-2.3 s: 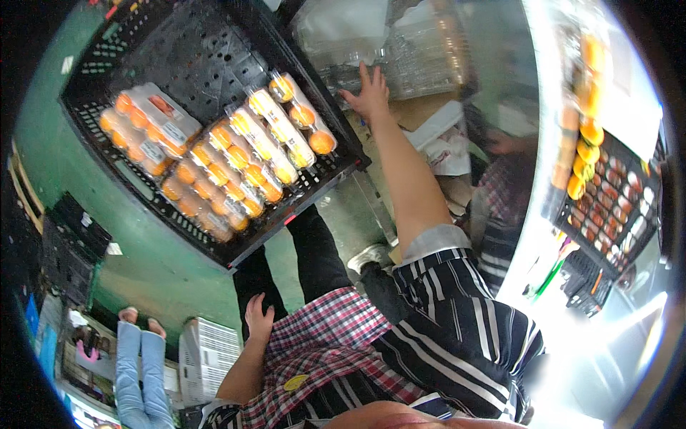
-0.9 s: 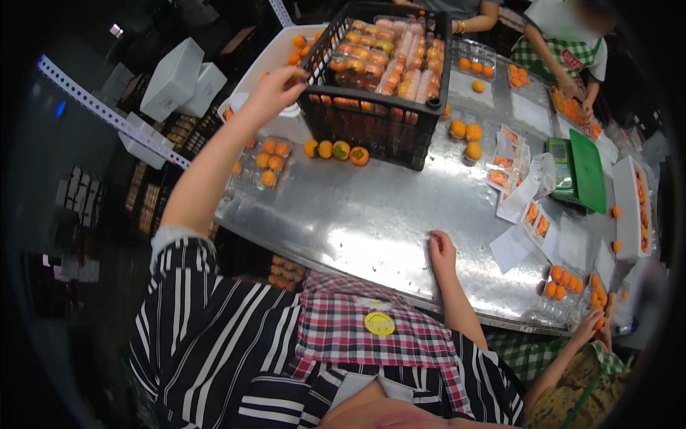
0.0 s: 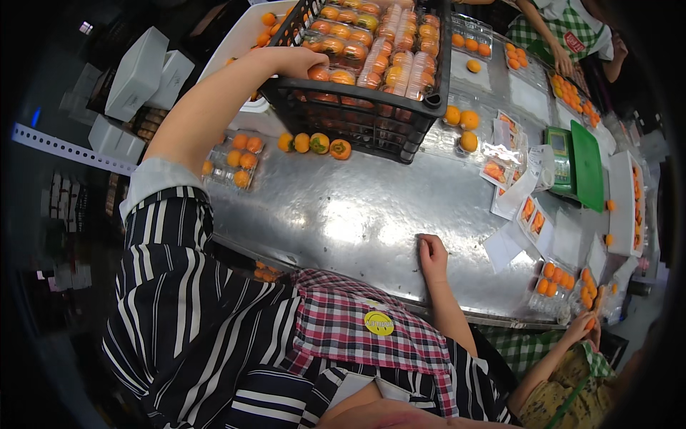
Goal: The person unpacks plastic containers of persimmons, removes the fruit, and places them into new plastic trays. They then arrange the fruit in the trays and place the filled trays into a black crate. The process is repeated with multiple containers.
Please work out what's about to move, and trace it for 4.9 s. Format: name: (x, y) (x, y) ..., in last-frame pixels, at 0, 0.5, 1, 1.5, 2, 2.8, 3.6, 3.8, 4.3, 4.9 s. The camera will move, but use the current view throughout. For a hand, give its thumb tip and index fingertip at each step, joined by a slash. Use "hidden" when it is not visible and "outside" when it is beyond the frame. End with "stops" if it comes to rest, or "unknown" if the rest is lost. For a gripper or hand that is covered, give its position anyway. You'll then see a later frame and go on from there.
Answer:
clear plastic clamshell container of persimmons: (331, 77) (325, 62) (334, 66) (321, 57) (281, 55) (386, 220) (388, 218) (390, 220) (391, 223) (401, 214)
orange persimmon: hidden hidden hidden hidden hidden (357, 236) (358, 234) (364, 243) (369, 249) (376, 190)
large orange persimmon: hidden hidden hidden hidden hidden (385, 240) (386, 238) (392, 242) (397, 244) (403, 191)
large orange persimmon: hidden hidden hidden hidden hidden (360, 214) (361, 211) (362, 222) (365, 225) (375, 210)
deep orange persimmon: hidden hidden hidden hidden hidden (388, 216) (389, 215) (391, 218) (394, 219) (402, 210)
small orange persimmon: hidden hidden hidden hidden hidden (412, 244) (414, 241) (420, 239) (423, 239) (428, 190)
left hand: (316, 90)/(323, 68) (308, 69)/(327, 49) (313, 72)/(314, 67) (305, 32)/(312, 29) outside (334, 227)/(335, 219) (340, 234)/(341, 234) (346, 252)/(346, 254) (347, 199)/(349, 197) (354, 244)/(359, 241)
right hand: (423, 242)/(422, 237) (423, 241)/(422, 237) (421, 241)/(420, 237) (420, 241)/(419, 238) (404, 226)/(402, 215) (429, 247)/(433, 238) (425, 252)/(425, 248) (432, 250)/(431, 245) (428, 202)/(425, 202) (446, 248)/(446, 235)

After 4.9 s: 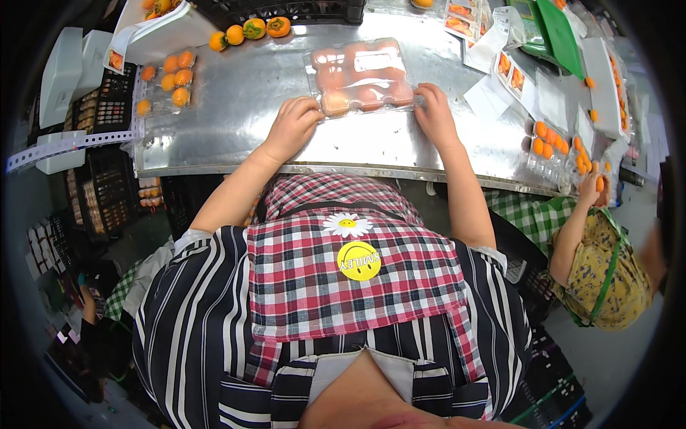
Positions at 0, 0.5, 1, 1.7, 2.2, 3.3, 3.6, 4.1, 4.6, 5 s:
orange persimmon: (326, 58) (323, 62) (322, 72) (321, 78) (321, 76) (321, 65) (321, 66) stops
large orange persimmon: (357, 53) (356, 55) (352, 60) (347, 62) (347, 60) (351, 53) (351, 53) (347, 57) stops
large orange persimmon: (330, 78) (329, 83) (333, 91) (336, 95) (336, 94) (333, 84) (331, 84) (328, 90) stops
small orange persimmon: (386, 48) (386, 50) (381, 49) (372, 47) (373, 46) (378, 44) (377, 43) (375, 46) (379, 53) (379, 53)
left hand: (316, 120)/(320, 115) (324, 129)/(321, 124) (339, 138)/(335, 135) (354, 138)/(351, 136) (351, 136)/(352, 130) (362, 119)/(369, 109) (366, 117)/(373, 107) (363, 119)/(372, 109) (377, 129)/(382, 119) (382, 124)/(388, 115)
right hand: (422, 107)/(419, 93) (398, 125)/(397, 113) (370, 125)/(363, 126) (367, 123)/(364, 124) (366, 118)/(365, 123) (388, 106)/(384, 107) (386, 107)/(381, 108) (380, 107)/(376, 112) (380, 119)/(378, 124) (384, 117)/(379, 125)

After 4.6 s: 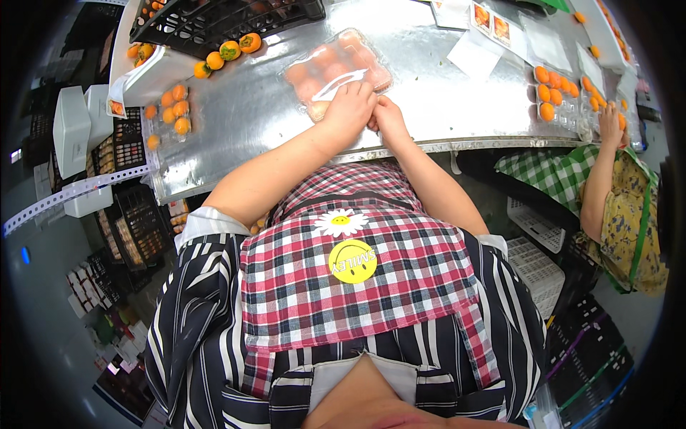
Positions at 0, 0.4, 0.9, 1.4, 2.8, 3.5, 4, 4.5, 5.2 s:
clear plastic clamshell container of persimmons: (337, 73) (334, 71) (332, 73) (330, 73) (337, 81) (339, 98) (345, 100) (331, 114) (330, 122)
orange persimmon: (297, 74) (296, 72) (292, 73) (291, 71) hidden (297, 86) (307, 85) (295, 102) (305, 97)
large orange persimmon: (324, 57) (323, 56) (320, 56) (319, 56) hidden (328, 77) (335, 77) (319, 92) (316, 98)
large orange persimmon: (308, 91) (307, 89) (303, 90) (301, 89) hidden (302, 107) (310, 107) (299, 124) (300, 126)
deep orange persimmon: (336, 73) (335, 72) (332, 73) (330, 72) hidden (340, 100) (346, 100) (332, 115) (335, 122)
small orange persimmon: (349, 41) (350, 41) (346, 41) (345, 41) hidden (366, 70) (371, 71) (352, 81) (352, 92)
left hand: (366, 112)/(368, 102) (370, 106)/(374, 96) (365, 105)/(363, 97) (365, 101)/(371, 89) (342, 77)/(347, 62) (258, 59)/(240, 46) (266, 95)/(275, 95) (285, 132)/(289, 135) (288, 126)/(283, 112)
right hand: (367, 103)/(368, 108) (372, 100)/(369, 108) (370, 99)/(370, 107) (367, 103)/(366, 105) (367, 102)/(364, 104) (404, 111)/(423, 86) (369, 27)/(370, 41) (347, 35)/(359, 52) (433, 79)/(433, 80)

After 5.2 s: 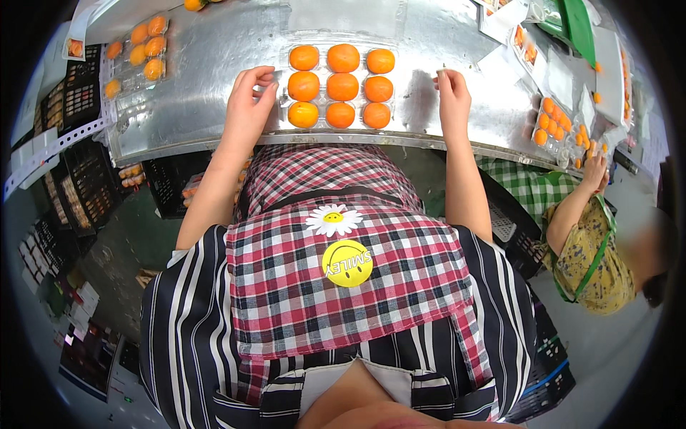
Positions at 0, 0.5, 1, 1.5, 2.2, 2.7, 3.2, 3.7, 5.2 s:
orange persimmon: (304, 58) (318, 57) (315, 57) (293, 59) (319, 79) (340, 73) (344, 75) (293, 75) (294, 79)
large orange persimmon: (343, 58) (343, 58) (343, 58) (343, 58) (343, 58) (343, 58) (353, 64) (360, 68) (297, 74)
left hand: (276, 86)/(274, 70) (310, 67)/(327, 44) (306, 67)/(321, 42) (272, 45)/(305, 53) (301, 61)/(326, 71) (324, 77)/(338, 78) (325, 76)/(338, 78) (286, 54)/(307, 60) (319, 83)/(319, 41)
right hand: (441, 74)/(439, 74) (452, 120)/(452, 116) (448, 124)/(447, 122) (450, 126)/(449, 123) (325, 86)/(325, 61) (351, 76)/(348, 53) (344, 84)/(349, 57) (377, 74)/(378, 45) (341, 81)/(351, 28)

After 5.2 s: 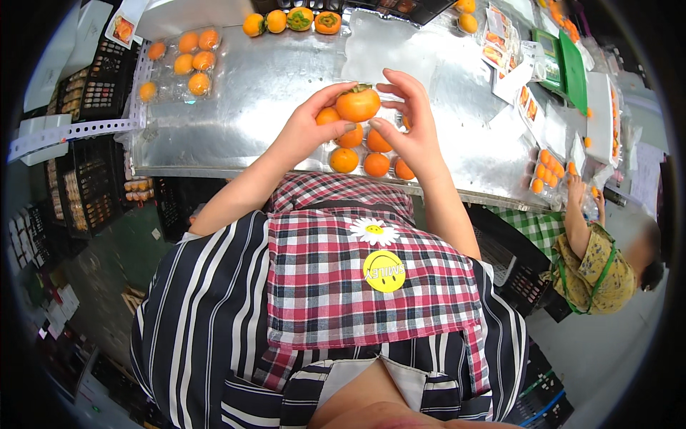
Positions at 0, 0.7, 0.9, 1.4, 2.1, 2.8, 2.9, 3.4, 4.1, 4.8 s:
orange persimmon: (329, 118) (317, 116) (252, 61) outside hidden hidden hidden hidden hidden hidden
large orange persimmon: (357, 104) (330, 97) (233, 16) outside hidden hidden hidden hidden hidden hidden
large orange persimmon: (348, 134) (348, 134) (348, 134) (348, 134) (348, 134) (352, 121) (354, 123) (355, 124) (315, 123) (339, 142)
deep orange persimmon: (379, 139) (379, 139) (379, 139) (379, 139) (379, 139) (379, 139) (379, 139) (378, 139) (376, 138) (368, 129)
left hand: (351, 124)/(353, 88) (337, 122)/(332, 83) (254, 42)/(249, 21) outside (345, 134)/(350, 108) (341, 106)/(357, 104) (342, 105)/(357, 112) (344, 112)/(359, 119) (311, 98)/(328, 107) (360, 142)/(365, 111)
right hand: (373, 123)/(386, 78) (352, 115)/(355, 84) (380, 112)/(388, 74) (442, 115)/(445, 99) (409, 129)/(412, 115) (374, 147)/(382, 116) (361, 145)/(372, 108) (354, 143)/(364, 112) (384, 152)/(386, 119) (371, 147)/(377, 115)

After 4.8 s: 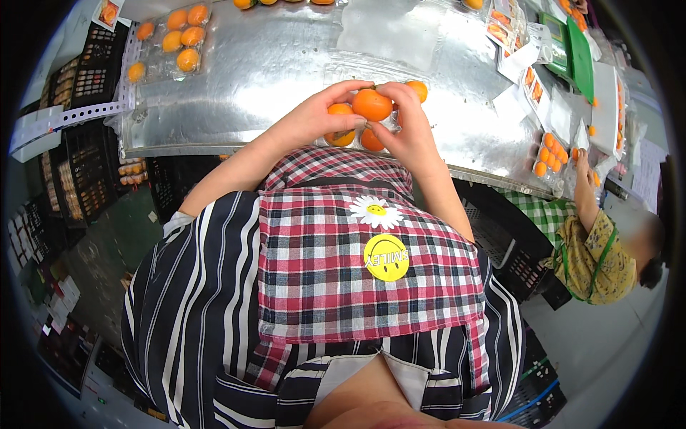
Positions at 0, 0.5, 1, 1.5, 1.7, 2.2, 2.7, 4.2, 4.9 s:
large orange persimmon: (340, 117) (326, 117) outside hidden hidden hidden hidden hidden hidden
deep orange persimmon: (371, 105) (357, 93) hidden hidden hidden hidden hidden hidden hidden
small orange persimmon: (416, 91) (416, 91) (416, 91) (416, 91) (416, 91) (413, 89) (423, 92) (358, 100) (345, 76)
left hand: (362, 118)/(367, 85) (344, 97)/(358, 78) unknown
right hand: (374, 123)/(381, 90) (376, 119)/(384, 79) (452, 104)/(457, 90) (474, 114)/(479, 102) (449, 105)/(456, 87) (409, 92)/(427, 79) (438, 97)/(428, 84) (365, 123)/(367, 82) (346, 90)/(349, 63)

